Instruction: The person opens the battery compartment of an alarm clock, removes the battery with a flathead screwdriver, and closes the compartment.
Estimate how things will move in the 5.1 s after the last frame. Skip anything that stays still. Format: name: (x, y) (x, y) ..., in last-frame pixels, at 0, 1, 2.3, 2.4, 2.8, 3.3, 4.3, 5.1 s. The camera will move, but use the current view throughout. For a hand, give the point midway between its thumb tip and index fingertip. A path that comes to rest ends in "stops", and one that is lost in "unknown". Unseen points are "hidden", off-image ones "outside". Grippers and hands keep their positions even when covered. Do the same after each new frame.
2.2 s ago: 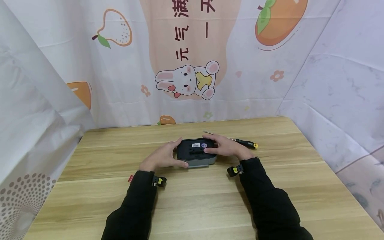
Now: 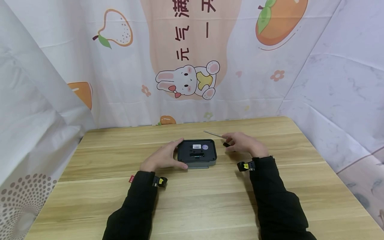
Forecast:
small black battery cover: (227, 145) (228, 150) (226, 146) (226, 146) (221, 142) (197, 145) (194, 149) (195, 150)
right hand: (227, 144) (228, 150) (227, 148) (227, 148) (224, 141) (203, 145) (201, 151) (203, 150)

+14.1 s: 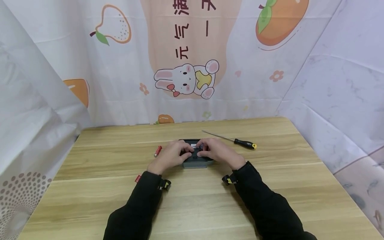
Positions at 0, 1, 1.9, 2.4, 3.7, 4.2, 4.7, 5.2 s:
gray rectangular alarm clock: (195, 153) (195, 153) (196, 153) (196, 153) (197, 148) (197, 147) stops
left hand: (195, 154) (196, 153) (198, 154) (198, 153) (198, 151) (197, 150) (199, 149) (202, 148)
right hand: (200, 152) (206, 144) (210, 150) (210, 150) (212, 143) (211, 141) (209, 136) (208, 139)

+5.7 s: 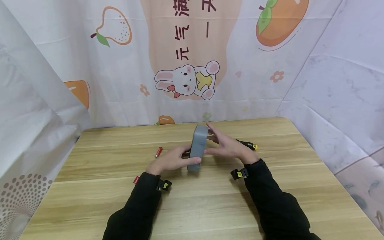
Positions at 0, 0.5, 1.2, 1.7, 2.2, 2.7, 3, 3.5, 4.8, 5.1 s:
left hand: (203, 154) (202, 153) (198, 142) (195, 140) (192, 139) (191, 139) (191, 141) (189, 144) (188, 154) (188, 155)
right hand: (208, 137) (203, 145) (202, 150) (204, 148) (207, 147) (207, 147) (207, 148) (208, 149) stops

